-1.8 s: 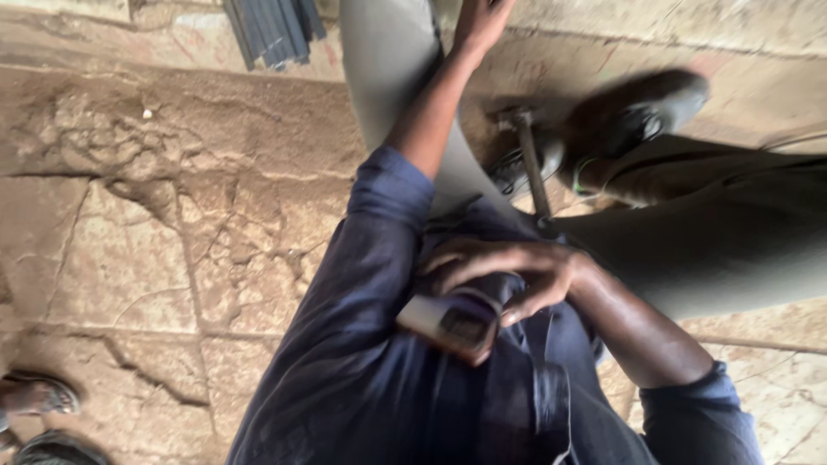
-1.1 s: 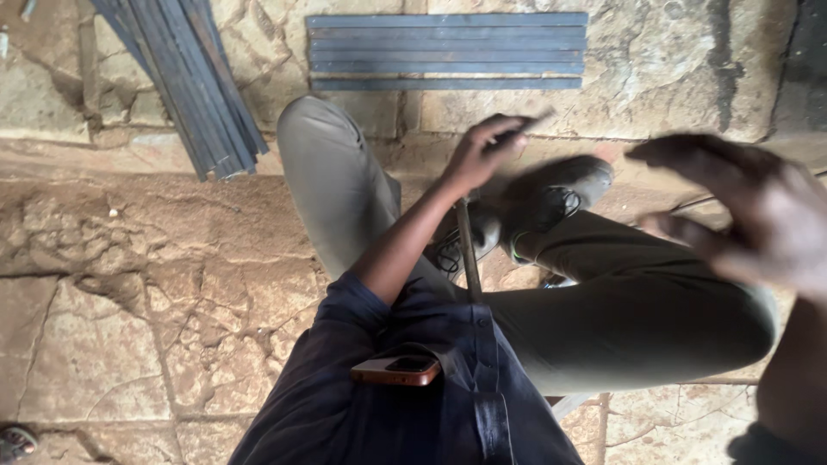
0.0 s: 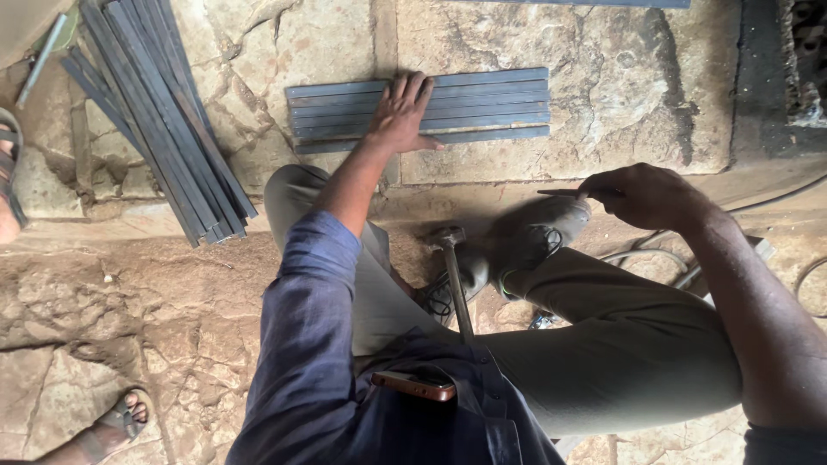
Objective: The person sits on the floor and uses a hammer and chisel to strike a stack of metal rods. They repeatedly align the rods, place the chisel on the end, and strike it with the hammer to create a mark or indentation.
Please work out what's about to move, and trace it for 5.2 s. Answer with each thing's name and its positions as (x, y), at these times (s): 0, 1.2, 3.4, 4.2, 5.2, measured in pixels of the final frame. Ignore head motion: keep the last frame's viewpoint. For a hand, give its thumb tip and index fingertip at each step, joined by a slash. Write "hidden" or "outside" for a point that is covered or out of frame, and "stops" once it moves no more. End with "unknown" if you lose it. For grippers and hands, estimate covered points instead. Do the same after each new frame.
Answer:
bunch of flat blue-grey metal strips: (419, 110) (432, 111) (453, 143) (552, 114) (546, 96)
pointed steel chisel: (578, 194) (628, 190) hidden outside (521, 146)
left hand: (439, 153)/(428, 77) (450, 129)/(432, 90) (451, 216)/(450, 215) (628, 139)/(630, 146) (458, 119)/(452, 61)
right hand: (604, 204)/(580, 190) (611, 187)/(590, 176) unknown

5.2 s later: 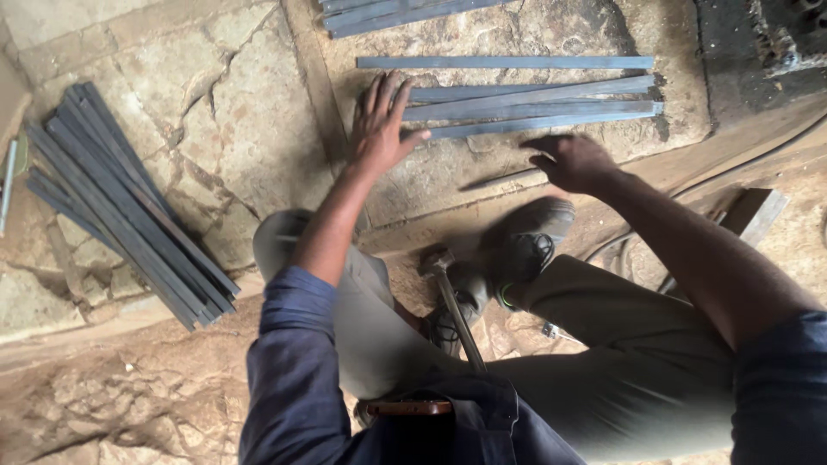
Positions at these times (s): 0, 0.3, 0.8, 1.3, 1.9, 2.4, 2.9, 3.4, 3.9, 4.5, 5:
bunch of flat blue-grey metal strips: (509, 101) (482, 122) (479, 148) (471, 177) (468, 174) (473, 171) (472, 162) (472, 158) (474, 162) (473, 150) (477, 144)
left hand: (428, 136)/(406, 81) (437, 158)/(412, 90) (428, 199)/(403, 139) (391, 172)/(386, 159) (400, 176)/(398, 168) (399, 163)/(395, 157) (409, 195)/(401, 185) (406, 193)/(406, 188) (417, 157)/(416, 149) (436, 169)/(425, 129) (449, 201)/(426, 123)
right hand: (530, 161)/(522, 140) (514, 139)/(528, 80) (504, 173)/(519, 116) (519, 162)/(521, 146) (530, 173)/(529, 161) (538, 149)/(536, 145) (519, 183)/(522, 168) (521, 182)/(522, 174) (526, 138)/(526, 130) (511, 151)/(511, 117) (508, 131)/(512, 98)

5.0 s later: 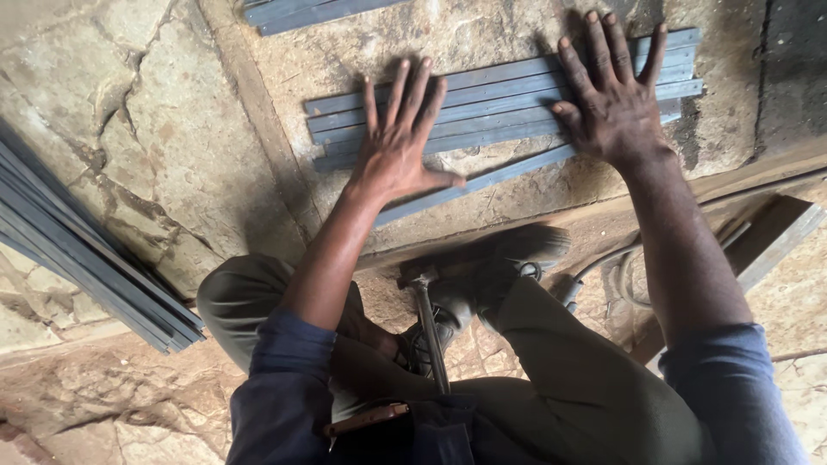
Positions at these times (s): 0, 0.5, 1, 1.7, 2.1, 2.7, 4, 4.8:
bunch of flat blue-grey metal strips: (507, 114) (502, 100) (498, 97) (546, 123) (533, 107) (543, 92) (474, 127) (501, 114)
left hand: (464, 191)/(437, 81) (464, 207)/(446, 91) (459, 152)/(434, 78) (491, 175)/(465, 102) (487, 161)/(455, 82) (477, 159)/(438, 80) (469, 175)/(429, 103) (481, 171)/(447, 91)
right hand: (552, 99)/(565, 37) (547, 79)/(552, 7) (542, 104)/(562, 21) (568, 148)/(604, 50) (574, 129)/(603, 34) outside (521, 169)/(543, 74) (547, 155)/(574, 56)

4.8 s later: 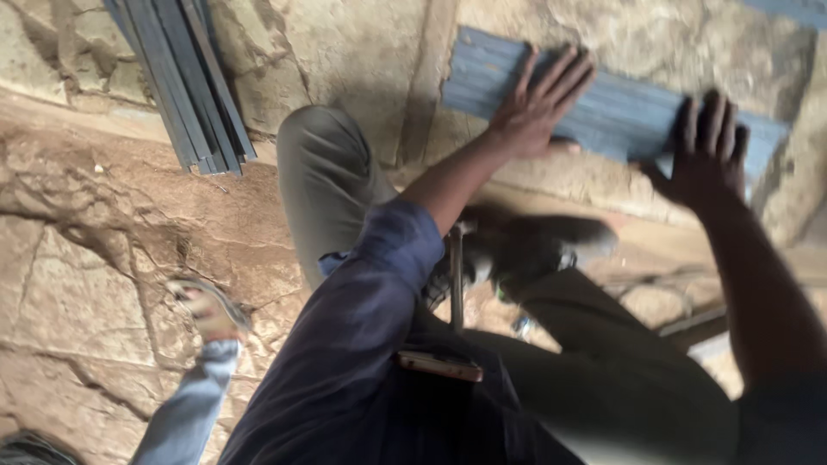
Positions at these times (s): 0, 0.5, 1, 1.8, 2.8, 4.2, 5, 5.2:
bunch of flat blue-grey metal strips: (612, 114) (628, 106) (685, 102) stops
left hand: (580, 150)/(591, 69) (523, 167)/(542, 133) (510, 222)/(522, 207) (564, 213)/(563, 213) (563, 240)/(563, 233) (560, 228)/(559, 227) stops
right hand: (636, 163)/(696, 94) (597, 155)/(637, 112) outside/(801, 287) outside outside outside outside (822, 368)/outside

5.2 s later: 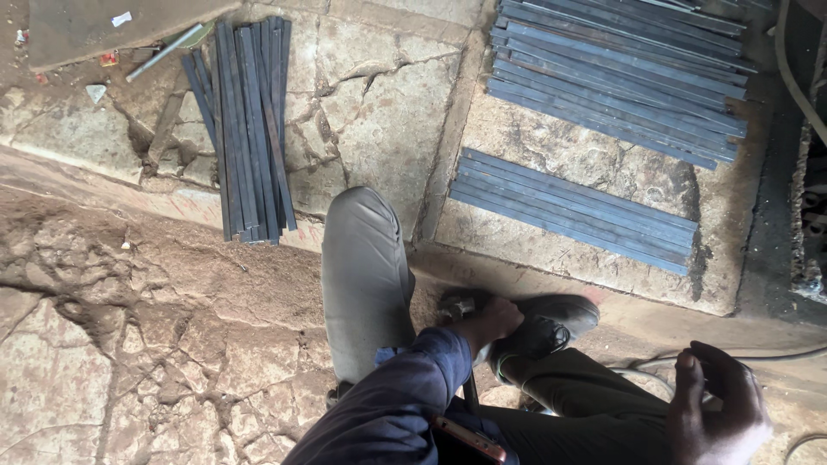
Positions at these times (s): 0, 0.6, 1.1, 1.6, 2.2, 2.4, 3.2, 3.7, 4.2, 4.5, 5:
pointed steel chisel: hidden hidden (534, 295) (466, 140) (469, 148) (467, 152) (457, 165) (456, 166) (456, 166) (457, 167) (470, 165)
metal-handled hammer: (465, 351) (465, 351) (465, 351) (476, 364) (503, 307) (495, 300) (475, 300) (477, 295) (477, 297) (477, 297) (475, 312)
left hand: (513, 322)/(510, 325) (501, 324)/(504, 312) (540, 296)/(531, 286) (467, 133)/(467, 132) (475, 163)/(467, 148) (471, 163)/(468, 149) (464, 164)/(456, 156) (462, 166)/(454, 155) (462, 167)/(455, 156) (463, 169)/(457, 158) (475, 171)/(474, 158)
right hand: (693, 362)/(698, 362) (687, 362)/(697, 360) (639, 354)/(637, 342) (461, 366)/(469, 354) (495, 340)/(510, 303) (493, 330)/(504, 293) (484, 337)/(486, 289) (482, 332)/(489, 285) (483, 332)/(489, 285) (483, 332)/(487, 285) (465, 315)/(465, 322)

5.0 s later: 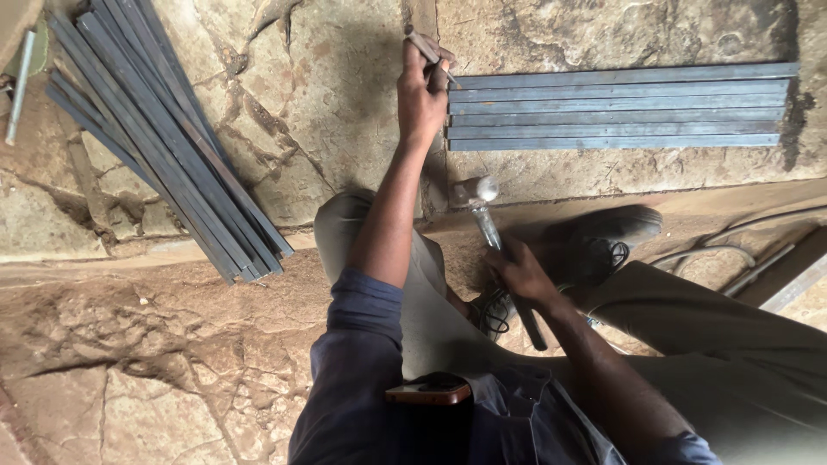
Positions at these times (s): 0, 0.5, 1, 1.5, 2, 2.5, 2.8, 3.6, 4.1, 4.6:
pointed steel chisel: (432, 57) (467, 55) (462, 65) (422, 46) (420, 49) (417, 47) (419, 47) (445, 52) (444, 62) (415, 42)
metal-handled hammer: (495, 243) (666, 192) (559, 118) (535, 210) (532, 209) (531, 207) (529, 208) (623, 173) (538, 119) (545, 201)
left hand: (441, 62)/(432, 43) (470, 55)/(475, 35) (464, 56)/(470, 40) (431, 46)/(422, 31) (429, 50)/(421, 34) (430, 49)/(420, 35) (429, 50)/(421, 35) (454, 56)/(457, 50) (449, 55)/(452, 51) (425, 42)/(417, 27)
right hand: (484, 251)/(488, 255) (651, 214)/(625, 214) (529, 137)/(544, 148) (515, 215)/(519, 229) (510, 213)/(519, 230) (510, 214)/(524, 230) (509, 214)/(523, 230) (602, 189)/(595, 183) (510, 142)/(530, 151) (525, 209)/(533, 221)

